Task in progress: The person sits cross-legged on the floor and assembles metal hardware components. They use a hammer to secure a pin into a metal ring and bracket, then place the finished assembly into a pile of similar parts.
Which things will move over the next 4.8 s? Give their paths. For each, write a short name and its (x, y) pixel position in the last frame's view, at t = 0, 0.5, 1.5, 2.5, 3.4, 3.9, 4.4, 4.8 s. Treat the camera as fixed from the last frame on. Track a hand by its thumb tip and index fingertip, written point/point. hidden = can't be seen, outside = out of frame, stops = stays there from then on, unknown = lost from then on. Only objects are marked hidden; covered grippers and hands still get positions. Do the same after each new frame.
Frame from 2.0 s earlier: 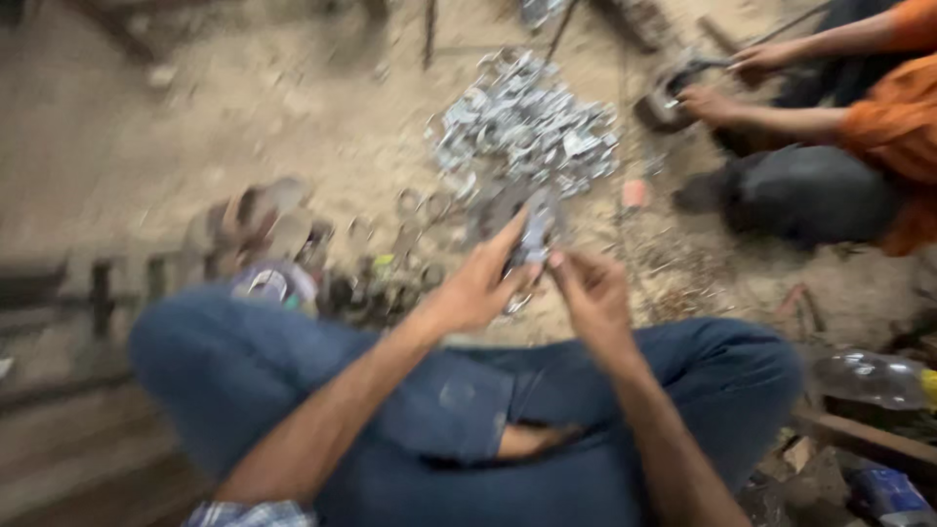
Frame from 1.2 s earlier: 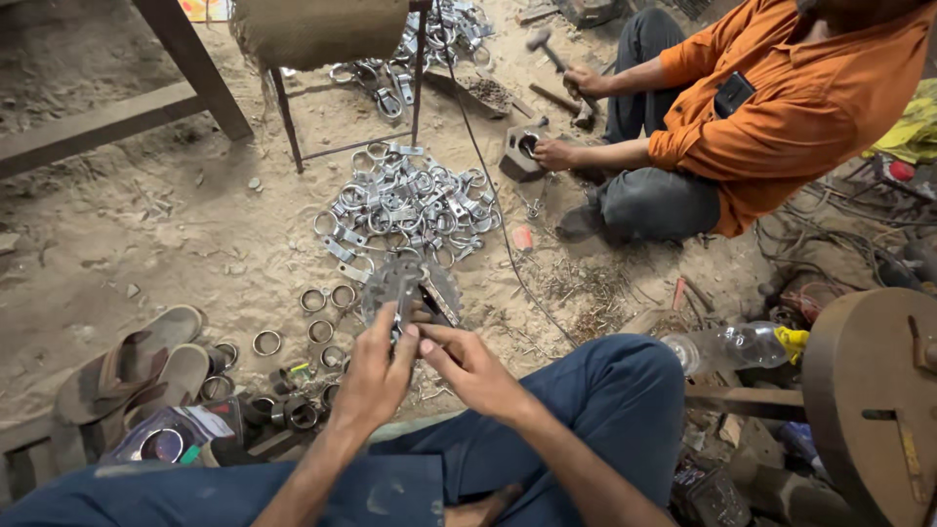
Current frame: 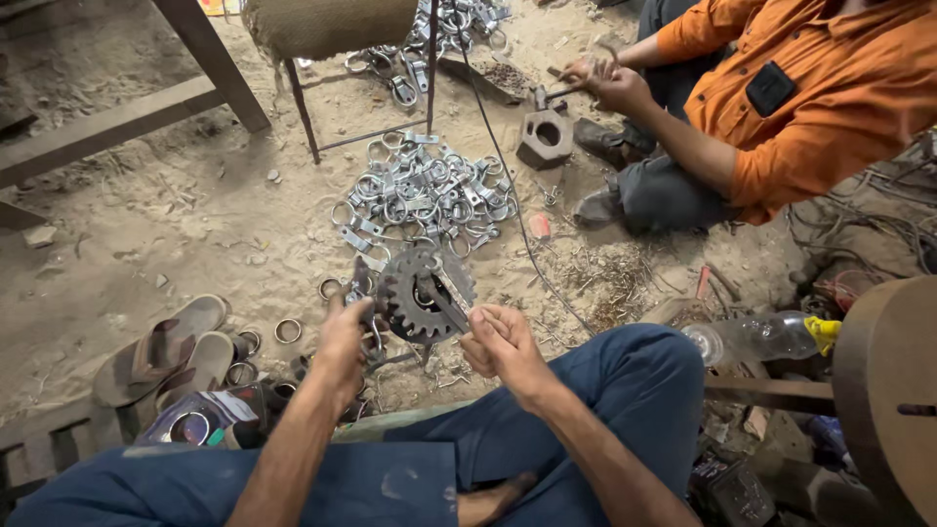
U-shaped silver metal ring: (372, 340) (357, 324) (339, 322) (430, 352) (427, 356) stops
flat silver bracket with hole: (360, 283) (337, 278) (317, 269) (395, 302) (408, 290) (411, 294) stops
hammer: (452, 312) (435, 302) stops
small metal nut: hidden hidden hidden (430, 310) (443, 312) (442, 320) (449, 324) (438, 321)
left hand: (366, 302)/(367, 289) (329, 285)/(354, 284) (310, 290)/(334, 280) (418, 320)/(413, 297) (411, 301)/(415, 300) (415, 306)/(418, 307) stops
right hand: (475, 312)/(486, 340) (423, 360)/(435, 339) (452, 368)/(416, 346) (443, 322)/(438, 307) (451, 326)/(446, 306) (448, 331)/(443, 313) (449, 317)/(450, 327) (441, 325)/(436, 317)

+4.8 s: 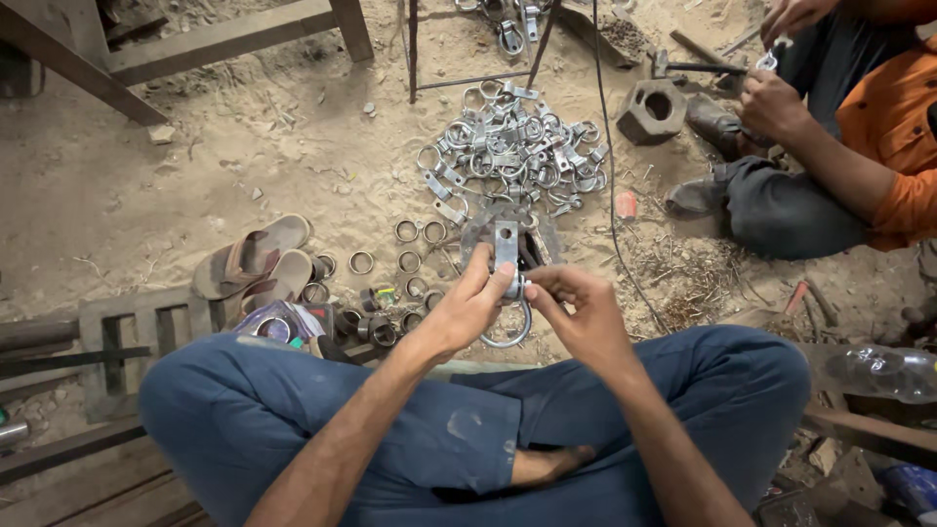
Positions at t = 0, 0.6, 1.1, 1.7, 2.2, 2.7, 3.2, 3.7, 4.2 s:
U-shaped silver metal ring: (505, 322) (506, 320) (529, 259) (534, 255) (531, 261) (532, 266) (533, 270) (554, 282) (558, 302)
flat silver bracket with hole: (507, 253) (496, 254) (468, 234) (476, 229) (459, 232) (455, 244) (466, 249) (503, 251) (510, 263)
left hand: (510, 267)/(509, 266) (500, 260)/(502, 267) (496, 262)/(497, 230) (493, 253)/(512, 231) (485, 257)/(485, 229) (482, 264)/(482, 239) (500, 257)/(501, 226) (521, 288)/(520, 247) (522, 299)/(520, 265)
right hand: (530, 289)/(525, 279) (555, 286)/(544, 275) (550, 310)/(517, 300) (539, 281)/(541, 275) (543, 278)/(544, 290) (558, 281)/(548, 287) (549, 284)/(548, 293) (573, 264)/(549, 275) (570, 272)/(559, 290)

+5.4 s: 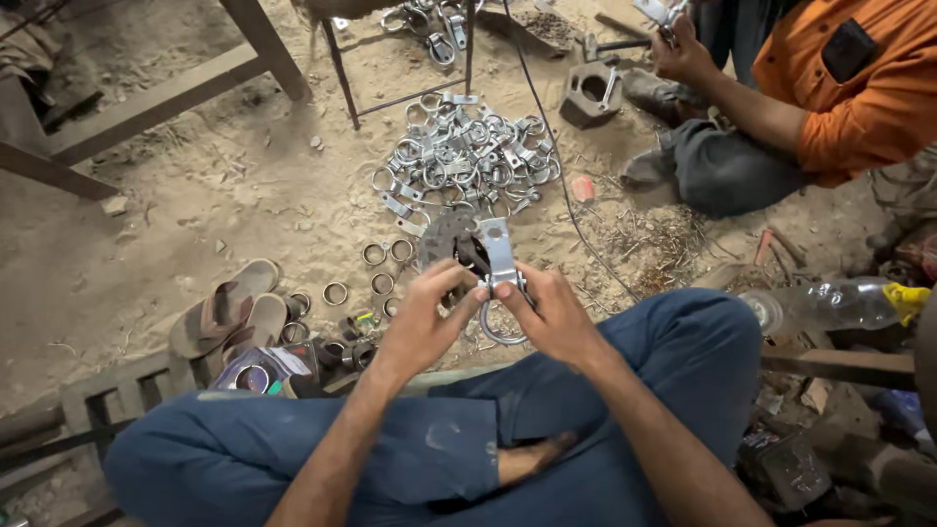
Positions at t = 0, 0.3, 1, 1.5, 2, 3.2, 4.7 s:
flat silver bracket with hole: (498, 250) (494, 250) (489, 254) (485, 258) (488, 256) (486, 261) (519, 249)
left hand: (484, 292)/(475, 287) (478, 285)/(480, 288) (466, 276)/(463, 304) (475, 279)/(471, 295) (468, 280)/(471, 298) (467, 276)/(467, 310) outside
right hand: (494, 284)/(493, 277) (492, 286)/(492, 282) (486, 293)/(484, 286) (486, 299)/(487, 296) (485, 294)/(490, 294) (484, 303)/(485, 283) (523, 298)/(536, 317)

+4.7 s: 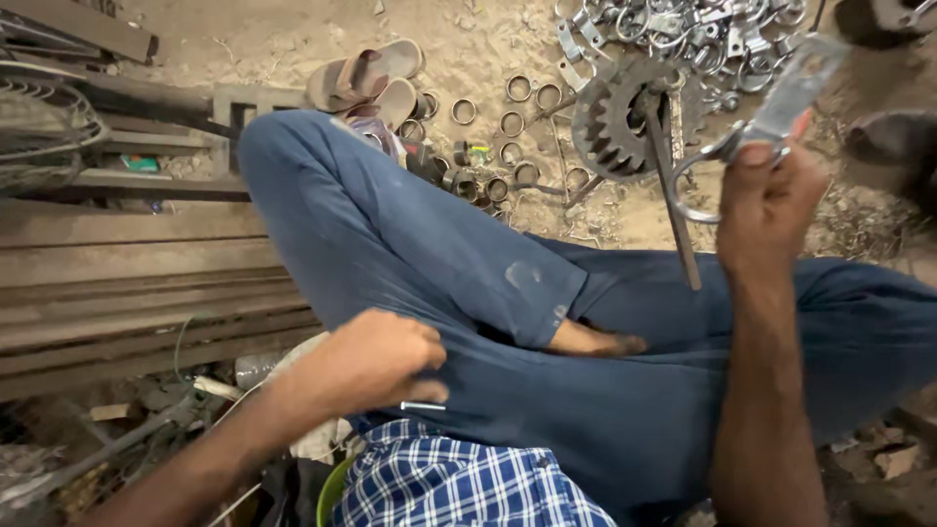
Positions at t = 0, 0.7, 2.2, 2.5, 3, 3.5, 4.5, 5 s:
U-shaped silver metal ring: (709, 183) (498, 324) (694, 319) (659, 327) (574, 199) (609, 47) (603, 55) (600, 74)
flat silver bracket with hole: (791, 97) (469, 250) (544, 414) (522, 405) stops
hammer: (666, 179) (666, 179) (666, 179) (666, 179) (666, 179) (666, 179) (713, 83) (707, 71)
left hand: (446, 396)/(427, 369) (470, 242)/(503, 250) (525, 384)/(532, 365) (627, 336)/(622, 330) (557, 197)/(564, 202) (601, 34)/(599, 48) (591, 41)/(575, 76) (596, 59)/(553, 100)
right hand: (759, 154)/(732, 197) (479, 310)/(485, 299) (703, 300)/(685, 305) (662, 314)/(643, 292) (648, 431)/(614, 413) (614, 398)/(611, 392) (703, 156)/(697, 163) (696, 151)/(697, 150)

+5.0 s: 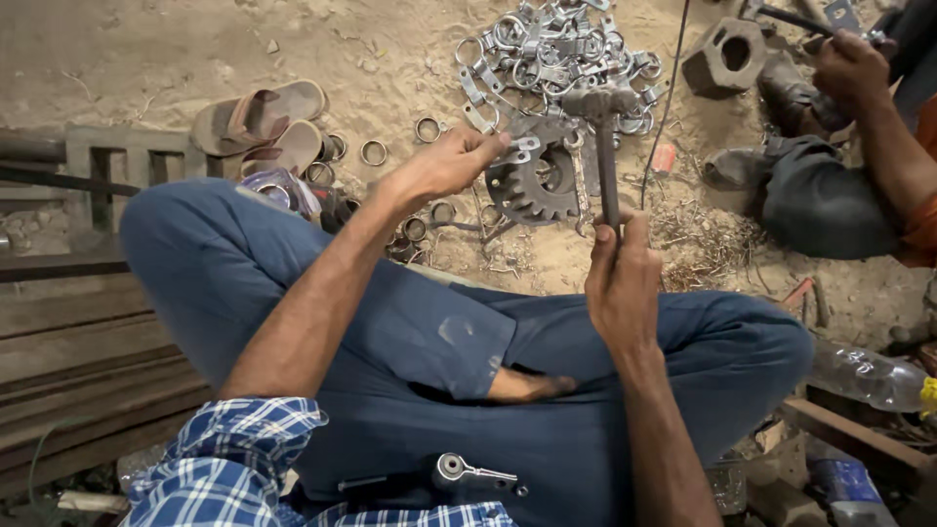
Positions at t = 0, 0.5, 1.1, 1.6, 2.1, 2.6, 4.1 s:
hammer: (606, 158) (583, 179) (691, 105) (816, 257) outside outside (779, 384)
left hand: (506, 139)/(470, 174) (501, 146)/(474, 173) (503, 151)/(474, 174) (489, 172)/(507, 143) (506, 157)/(489, 178) (501, 182)/(479, 164) (520, 150)/(493, 177)
right hand: (607, 227)/(606, 224) (576, 236)/(580, 224) (641, 199)/(632, 207) (602, 232)/(622, 209) (868, 393)/(892, 401) outside (759, 444)/(783, 427)

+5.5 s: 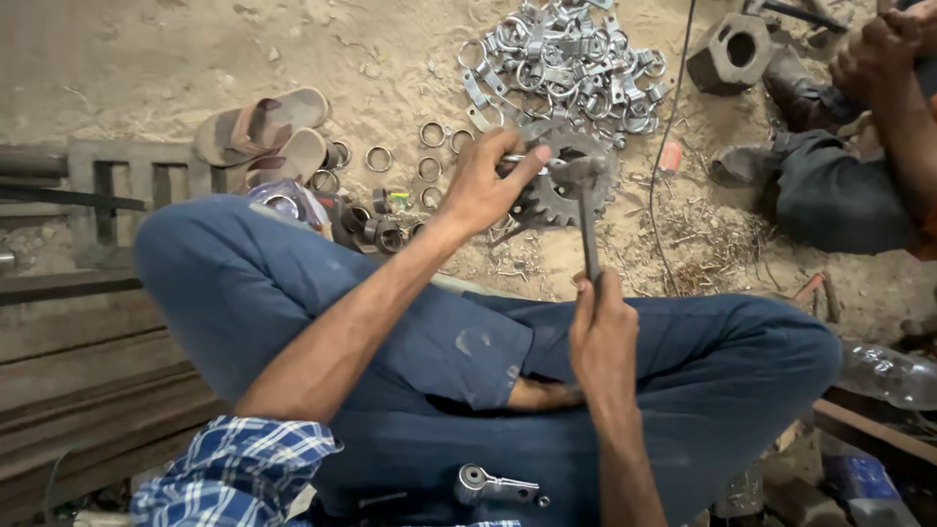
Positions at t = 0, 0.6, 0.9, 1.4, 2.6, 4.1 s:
U-shaped silver metal ring: (523, 162) (517, 164) (525, 162) (521, 165) (543, 164) (531, 165)
hammer: (587, 230) (578, 222) (791, 339) (850, 353) (667, 232) (631, 214)
left hand: (545, 152)/(520, 157) (531, 155)/(525, 163) (532, 157)/(513, 170) (530, 153)/(515, 165) (563, 187)/(559, 117) (545, 196)/(516, 137)
right hand: (583, 278)/(583, 285) (586, 275)/(588, 273) (656, 303)/(648, 300) (726, 332)/(696, 318) (635, 286)/(646, 268) (623, 272)/(614, 279)

